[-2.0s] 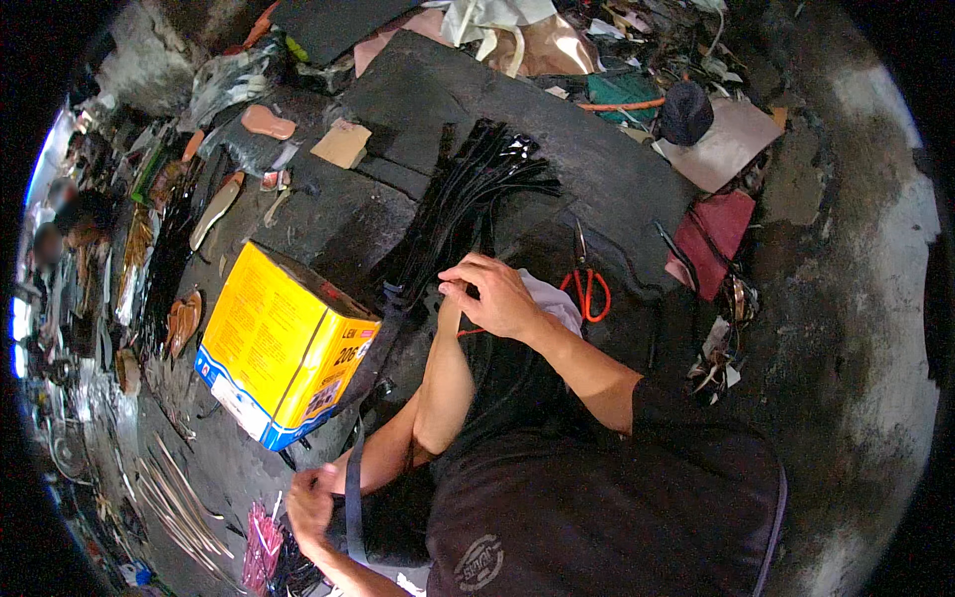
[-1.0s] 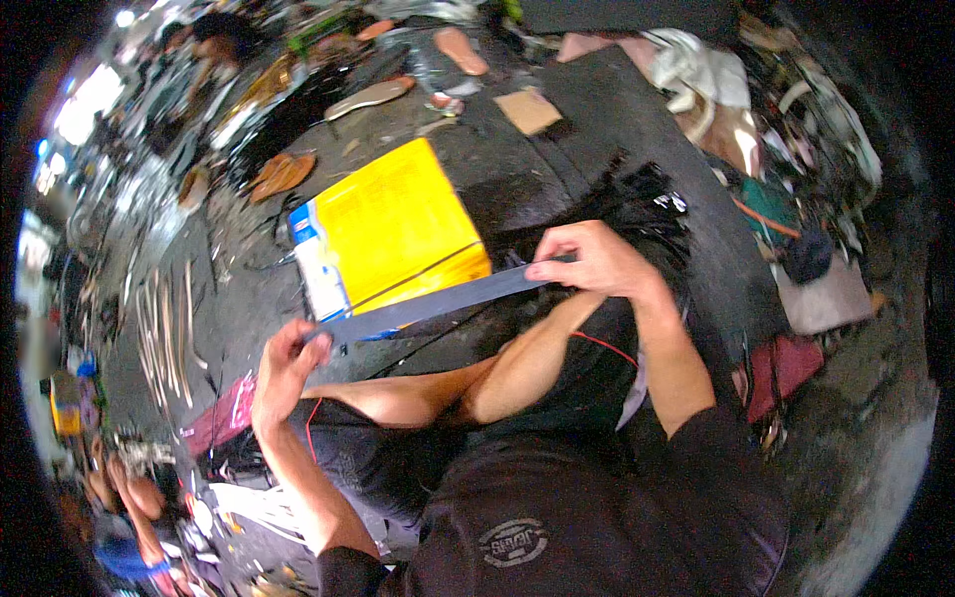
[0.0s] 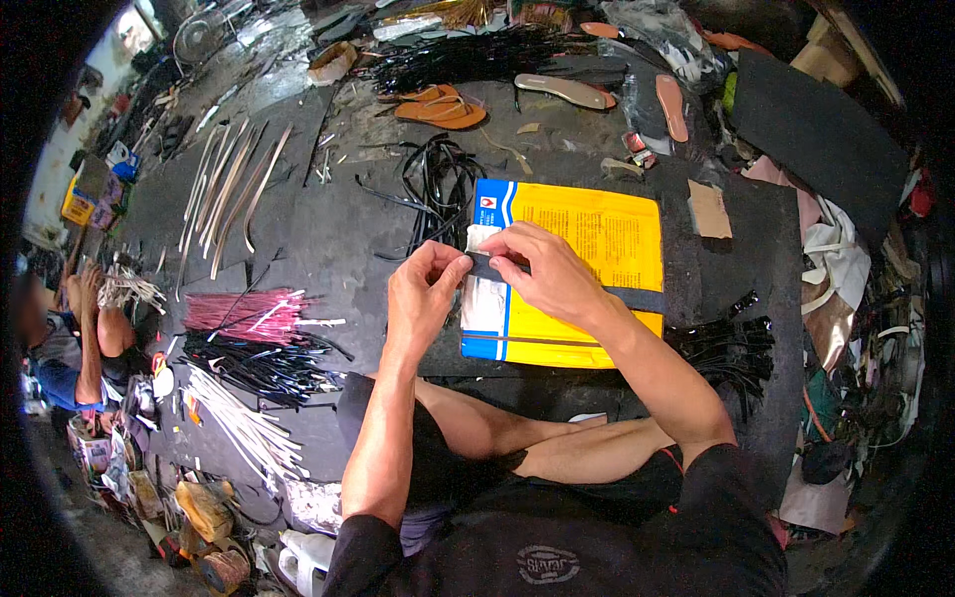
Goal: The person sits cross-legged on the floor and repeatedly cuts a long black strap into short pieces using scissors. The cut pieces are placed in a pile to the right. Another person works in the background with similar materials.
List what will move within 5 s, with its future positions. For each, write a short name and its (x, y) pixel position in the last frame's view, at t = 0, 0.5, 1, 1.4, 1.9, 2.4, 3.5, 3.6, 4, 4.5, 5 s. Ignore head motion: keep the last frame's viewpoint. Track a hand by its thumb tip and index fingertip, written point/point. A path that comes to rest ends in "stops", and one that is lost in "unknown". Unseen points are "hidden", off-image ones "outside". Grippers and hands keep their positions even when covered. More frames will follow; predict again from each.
long black strap: (615, 297) (598, 294) (598, 296) (598, 292) (601, 293) (595, 290) (585, 290) (585, 290) (507, 274) (473, 268) (458, 267)
left hand: (465, 260)/(459, 263) (461, 254)/(462, 266) (462, 263)/(464, 269) (458, 259)/(468, 269) (443, 264)/(449, 278) (450, 253)/(461, 268) (457, 260)/(460, 278) (454, 261)/(458, 277) (425, 257)/(435, 270) (453, 258)/(459, 278) (428, 259)/(434, 271)
right hand: (497, 264)/(489, 254) (486, 281)/(482, 262) (478, 279)/(482, 262) (485, 277)/(485, 264) (488, 275)/(486, 261) (485, 276)/(485, 261) stops

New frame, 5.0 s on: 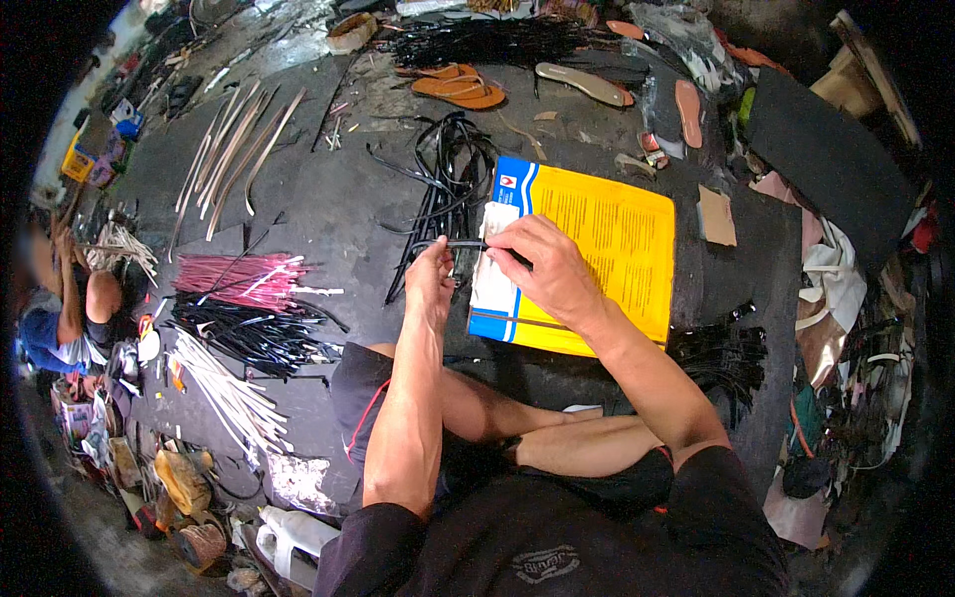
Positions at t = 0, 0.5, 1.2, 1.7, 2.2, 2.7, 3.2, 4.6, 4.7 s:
long black strap: (469, 243) (472, 245) (455, 245) (437, 244) (428, 234) (434, 236) (430, 233) hidden hidden
left hand: (436, 234)/(441, 247) (460, 234)/(463, 252) (448, 238)/(447, 253) (403, 233)/(426, 239) (477, 238)/(471, 253) (478, 238)/(472, 261) (480, 236)/(472, 259) (510, 398)/(514, 377) (524, 407)/(535, 374)
right hand: (496, 260)/(498, 246) (498, 261)/(502, 248) (503, 256)/(507, 248) (496, 255)/(499, 246) (512, 259)/(509, 249) (506, 257)/(508, 254) (496, 289)/(494, 243) (676, 352)/(678, 340) (660, 342)/(661, 331)

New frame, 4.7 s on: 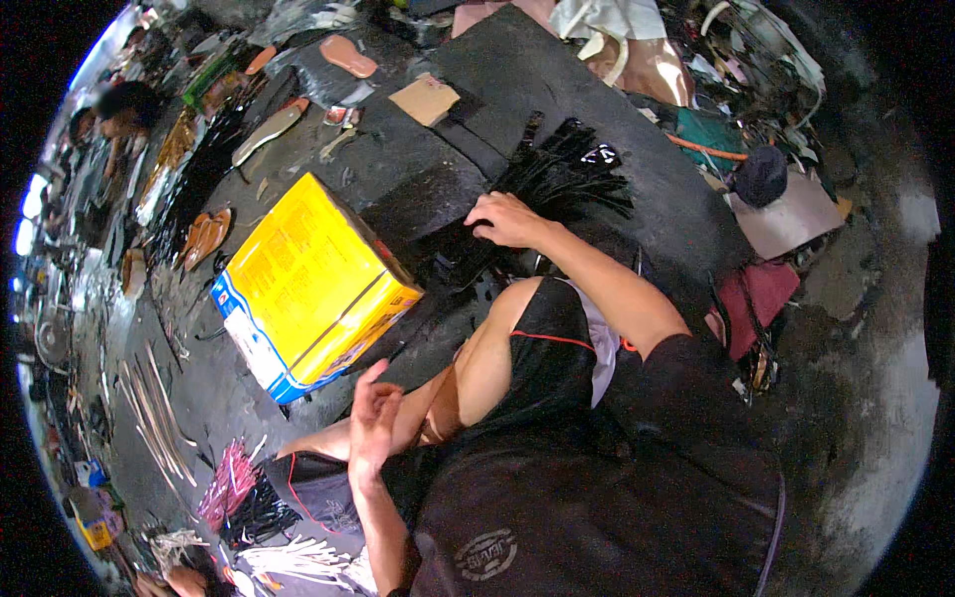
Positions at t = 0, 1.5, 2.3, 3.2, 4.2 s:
long black strap: hidden (454, 300) (408, 326) (383, 445) (366, 261)
left hand: (396, 396)/(382, 367) (445, 307)/(451, 299) (405, 337)/(403, 331) (282, 501)/(274, 493) (276, 360)/(279, 366)
right hand: (478, 229)/(470, 220) (460, 312)/(475, 296) (416, 326)/(408, 314) (708, 151)/(717, 155) (525, 129)/(512, 115)

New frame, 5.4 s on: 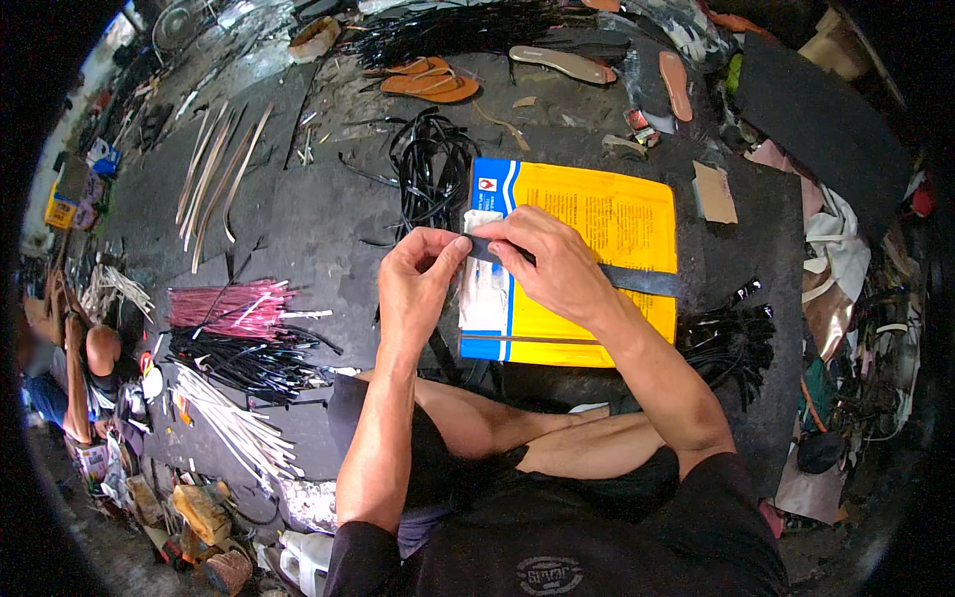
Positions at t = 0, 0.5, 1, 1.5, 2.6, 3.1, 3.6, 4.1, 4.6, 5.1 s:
long black strap: (615, 276) (601, 272) (600, 273) (605, 272) (609, 280) (610, 278) (603, 279) (517, 256) (481, 252) (451, 250)
left hand: (464, 242)/(460, 247) (455, 236)/(459, 249) (460, 245)/(463, 249) (448, 242)/(456, 248) (450, 236)/(458, 253) (427, 241)/(432, 254) (449, 237)/(458, 257) (428, 243)/(434, 258) (442, 239)/(456, 259) (422, 243)/(429, 260)
right hand: (496, 247)/(486, 232) (480, 266)/(480, 245) (478, 260)/(478, 244) (486, 259)/(481, 242) (483, 260)/(485, 242) (483, 259)/(484, 242) (481, 259)/(482, 244) (484, 261)/(485, 247) stops

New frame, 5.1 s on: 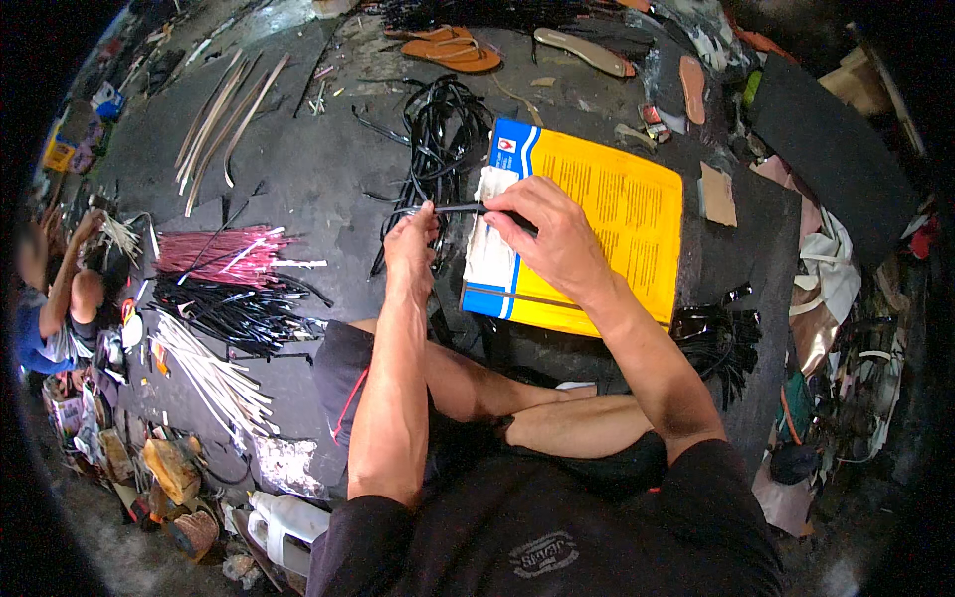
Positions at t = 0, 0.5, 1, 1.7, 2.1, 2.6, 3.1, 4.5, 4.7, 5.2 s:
long black strap: (460, 207) (474, 207) (431, 207) (423, 194) (426, 192) (423, 196) (445, 61) hidden hidden hidden
long black strap: hidden hidden hidden hidden hidden hidden hidden (526, 364) (570, 367) (601, 279)
left hand: (429, 200)/(433, 218) (462, 198)/(466, 220) (443, 202)/(442, 219) (478, 204)/(465, 222) (481, 203)/(459, 218) (452, 194)/(452, 199) (467, 5)/outside (528, 388)/(537, 359) (501, 377)/(497, 363) (436, 247)/(428, 250)
right hand: (494, 223)/(498, 209) (497, 226)/(502, 212) (499, 222)/(504, 208) (509, 225)/(510, 214) (504, 244)/(499, 224) (493, 252)/(497, 212) (501, 247)/(531, 191) (563, 396)/(561, 356) (628, 378)/(635, 356) (724, 317)/(720, 317)

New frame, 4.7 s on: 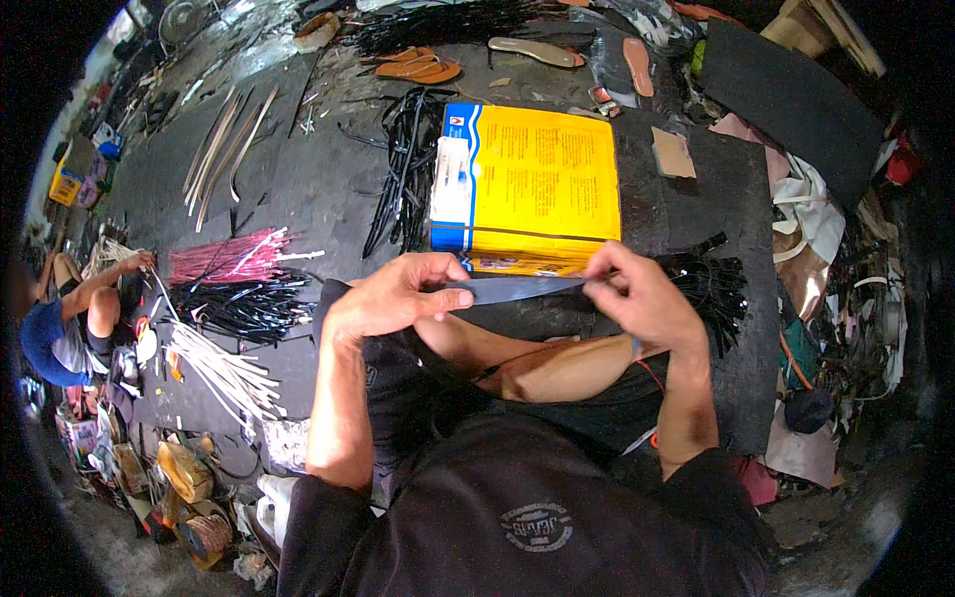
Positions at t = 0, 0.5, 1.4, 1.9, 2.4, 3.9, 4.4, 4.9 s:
long black strap: (530, 287) (552, 217) (569, 193) (553, 194) (552, 193) (555, 196) (550, 194) (478, 188)
left hand: (467, 297)/(465, 291) (408, 204)/(403, 210) (436, 180)/(432, 182) (435, 171)/(434, 184) (431, 179)/(438, 184) (410, 193)/(412, 206) (423, 179)/(428, 195) (376, 181)/(396, 189)
right hand: (588, 293)/(592, 275) (685, 245)/(683, 248) (460, 174)/(454, 166) (452, 191)/(451, 176) stops

